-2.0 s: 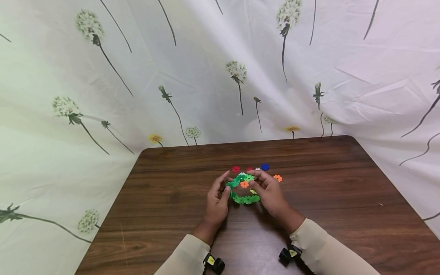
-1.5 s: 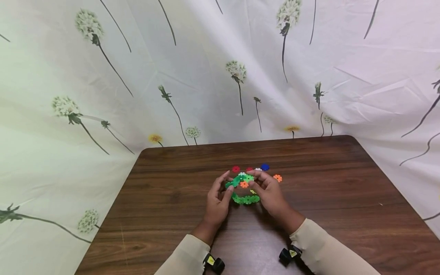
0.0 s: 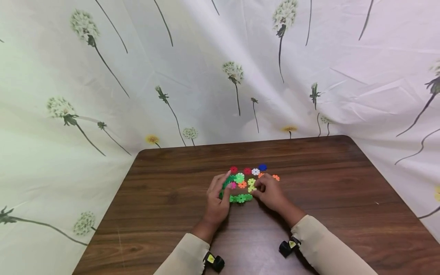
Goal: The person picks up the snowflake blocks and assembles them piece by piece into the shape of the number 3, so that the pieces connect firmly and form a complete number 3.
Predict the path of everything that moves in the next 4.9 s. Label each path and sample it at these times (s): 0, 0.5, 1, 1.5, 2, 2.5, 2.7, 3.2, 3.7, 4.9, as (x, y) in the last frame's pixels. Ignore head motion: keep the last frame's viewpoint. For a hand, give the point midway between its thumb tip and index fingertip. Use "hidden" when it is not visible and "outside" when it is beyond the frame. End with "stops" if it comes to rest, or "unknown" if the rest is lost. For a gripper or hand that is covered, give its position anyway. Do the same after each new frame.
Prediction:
yellow snowflake block: (252, 189) (253, 190) (252, 188) (249, 180) (250, 178) (249, 178) (250, 178) (250, 180) (248, 180) (246, 177)
right hand: (244, 190) (245, 191) (243, 190) (241, 181) (241, 180) (241, 179) (240, 180) (239, 182) (237, 182) (248, 171)

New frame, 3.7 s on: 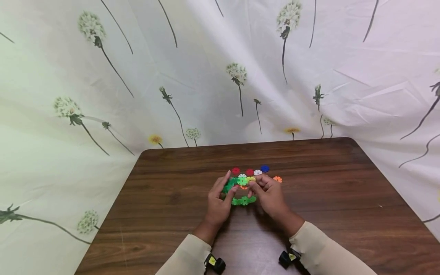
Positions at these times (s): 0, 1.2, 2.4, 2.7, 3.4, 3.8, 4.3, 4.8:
right hand: (240, 182) (251, 171) (265, 174) (264, 177) (260, 174) (258, 167) stops

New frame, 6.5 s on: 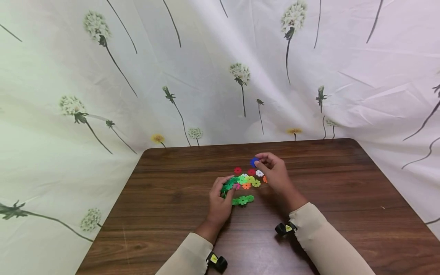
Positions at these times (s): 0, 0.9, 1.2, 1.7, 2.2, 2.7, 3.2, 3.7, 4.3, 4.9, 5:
green snowflake block assembly: (233, 182) (232, 185) (233, 187) (234, 189) (233, 190) (232, 191) (232, 191) (229, 189) stops
blue snowflake block: (254, 163) (237, 172) (234, 176) (231, 180) (229, 181) (230, 183) (230, 184) (229, 179) stops
left hand: (227, 181) (227, 182) (224, 180) (219, 181) (216, 182) (217, 184) (217, 184) (216, 178) (218, 177) stops
right hand: (246, 160) (230, 170) (227, 174) (224, 178) stops

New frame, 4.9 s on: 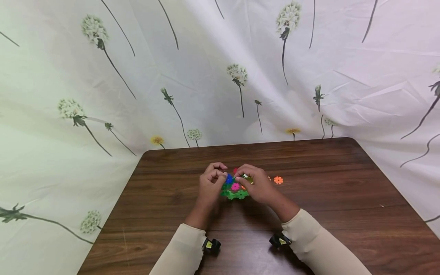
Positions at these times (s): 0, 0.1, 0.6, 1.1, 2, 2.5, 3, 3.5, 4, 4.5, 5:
green snowflake block assembly: (228, 189) (228, 189) (229, 187) (230, 188) (230, 179) (229, 176) (230, 176) (233, 177) stops
blue snowflake block: (230, 180) (230, 179) (230, 175) (231, 175) (226, 170) (224, 169) (225, 170) (228, 171) stops
right hand: (225, 179) (225, 179) (227, 177) (229, 177) (239, 164) (247, 167) (254, 170) (251, 170) (250, 173) (250, 173) (250, 167)

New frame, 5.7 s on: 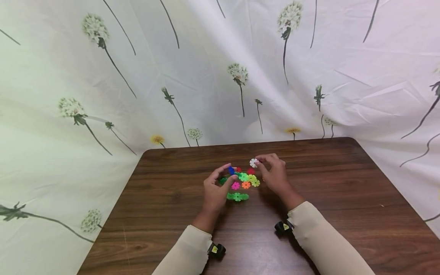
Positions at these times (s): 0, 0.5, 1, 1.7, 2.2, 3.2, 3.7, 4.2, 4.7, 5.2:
blue snowflake block: (231, 170) (235, 173) (237, 174) (238, 176) (238, 176) (237, 176) (234, 176) (231, 174) stops
white snowflake block: (254, 163) (245, 163) (239, 165) (236, 169) (234, 171) (234, 171) (230, 170) (228, 168) stops
left hand: (225, 170) (230, 172) (232, 174) (232, 176) (233, 175) (223, 172) (219, 170) (217, 169) stops
right hand: (246, 161) (239, 162) (234, 164) (230, 169) (228, 171) (230, 169) (243, 159) (247, 163) (246, 168) (240, 178)

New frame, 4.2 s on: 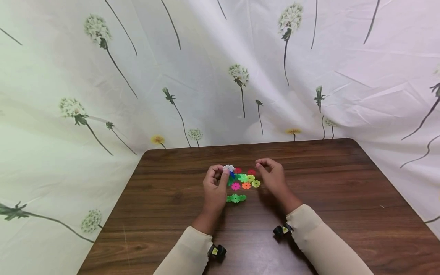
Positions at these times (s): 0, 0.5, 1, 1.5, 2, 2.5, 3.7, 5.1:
yellow snowflake block: (256, 183) (256, 183) (256, 183) (256, 183) (255, 183) (257, 181) (254, 167) (245, 164)
right hand: (247, 164) (247, 169) (241, 178) (238, 183) (243, 183) (245, 183) (244, 166) (236, 164)

